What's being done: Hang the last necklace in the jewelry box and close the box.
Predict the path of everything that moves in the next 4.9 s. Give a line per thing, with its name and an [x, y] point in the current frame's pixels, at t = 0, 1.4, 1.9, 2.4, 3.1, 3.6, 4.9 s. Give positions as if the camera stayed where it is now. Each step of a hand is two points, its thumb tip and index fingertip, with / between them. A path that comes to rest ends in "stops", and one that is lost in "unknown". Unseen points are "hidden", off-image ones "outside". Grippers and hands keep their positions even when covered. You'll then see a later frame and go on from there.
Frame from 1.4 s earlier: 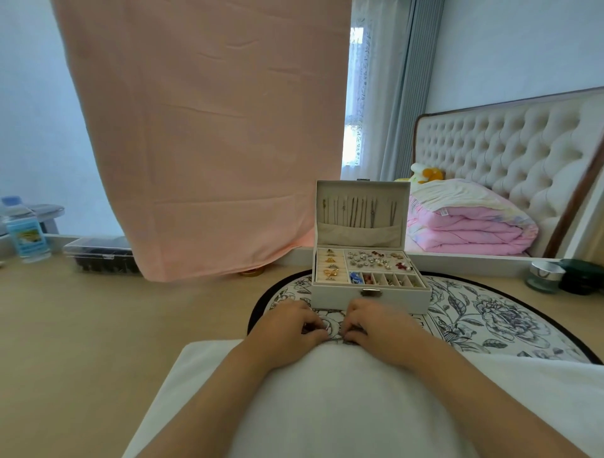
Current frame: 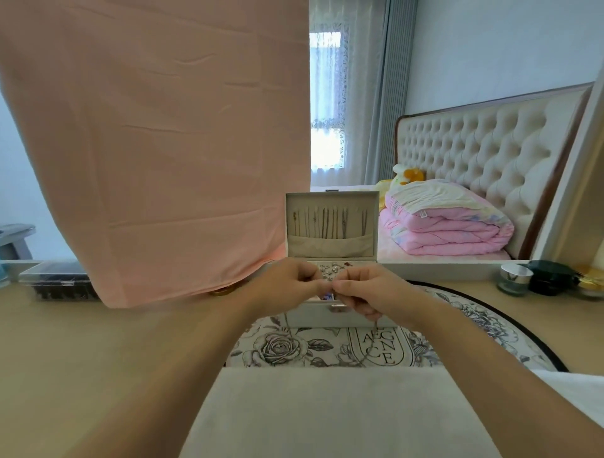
thin chain necklace: [370, 335] [354, 215] [354, 230] [360, 222] [357, 223] [354, 225] hidden
left hand: [336, 282]/[321, 298] [351, 215]/[343, 229] [350, 229]/[352, 224] [362, 234]/[364, 239] [349, 236]/[348, 232] [351, 238]/[347, 238] [307, 203]/[303, 180]
right hand: [332, 286]/[330, 297] [361, 218]/[361, 225] [350, 240]/[360, 251] [359, 218]/[359, 227] [360, 215]/[358, 217] [355, 234]/[353, 230] [364, 200]/[378, 176]

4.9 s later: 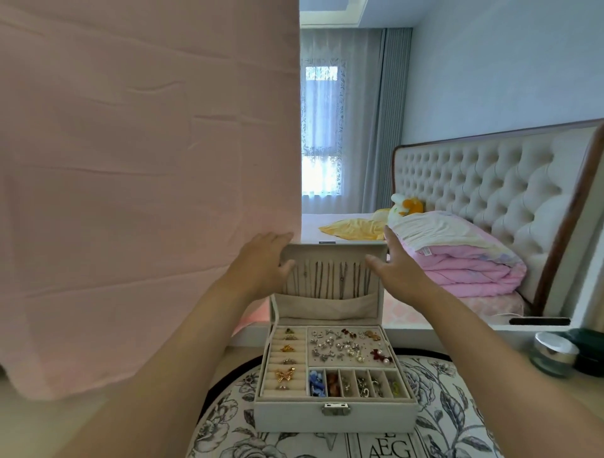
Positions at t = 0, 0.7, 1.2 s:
white jewelry box with hinged lid: [332, 326] [337, 381] [333, 380]
left hand: [296, 257]/[292, 228] [295, 382]/[301, 340] [312, 410]/[300, 348]
right hand: [367, 255]/[383, 225] [397, 382]/[377, 336] [368, 417]/[372, 350]

